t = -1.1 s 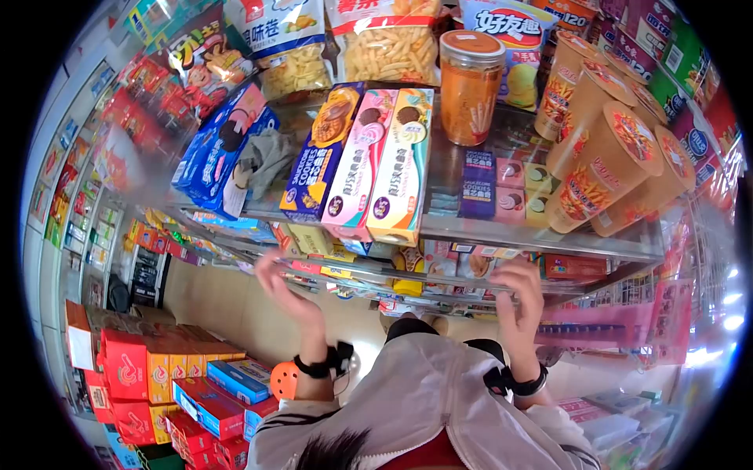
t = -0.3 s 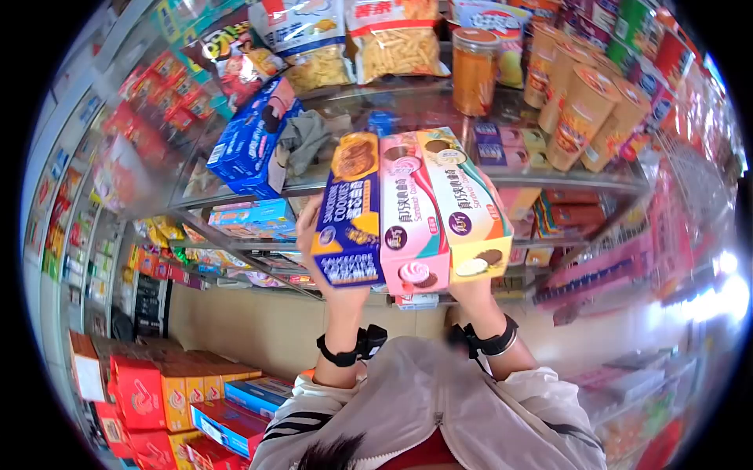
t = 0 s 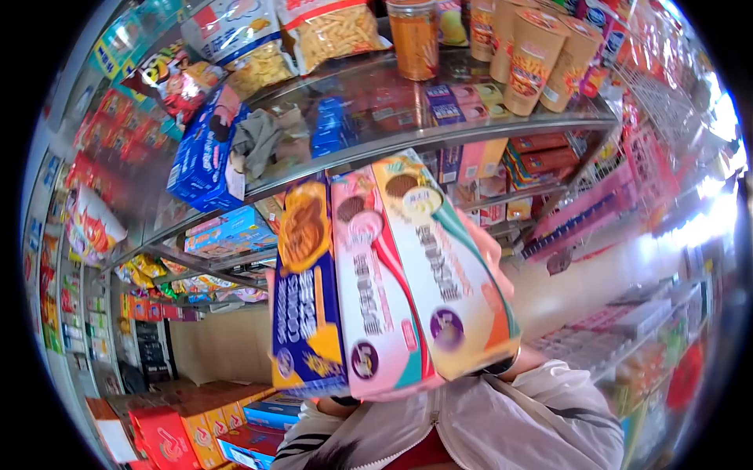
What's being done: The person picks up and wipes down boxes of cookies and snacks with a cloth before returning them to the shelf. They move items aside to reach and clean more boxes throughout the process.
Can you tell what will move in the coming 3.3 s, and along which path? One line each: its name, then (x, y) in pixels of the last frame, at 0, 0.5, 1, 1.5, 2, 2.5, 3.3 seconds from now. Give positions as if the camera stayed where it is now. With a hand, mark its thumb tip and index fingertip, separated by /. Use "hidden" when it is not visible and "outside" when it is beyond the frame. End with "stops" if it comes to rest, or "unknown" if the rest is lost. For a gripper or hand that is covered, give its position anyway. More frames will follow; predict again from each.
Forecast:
bunch of three cookie boxes (blue, pink, yellow): (376, 282) (468, 238) (493, 186) (473, 184) stops
left hand: (356, 285)/(307, 259) (438, 252)/(410, 231) (480, 197)/(448, 176) (466, 196)/(434, 178) (470, 200)/(444, 183) (469, 201)/(446, 188) (467, 202)/(448, 195)
right hand: (448, 262)/(463, 209) (472, 252)/(498, 218) (495, 198)/(516, 177) (491, 186)/(512, 160) (489, 196)/(504, 163) (492, 194)/(500, 167) (486, 198)/(494, 176)

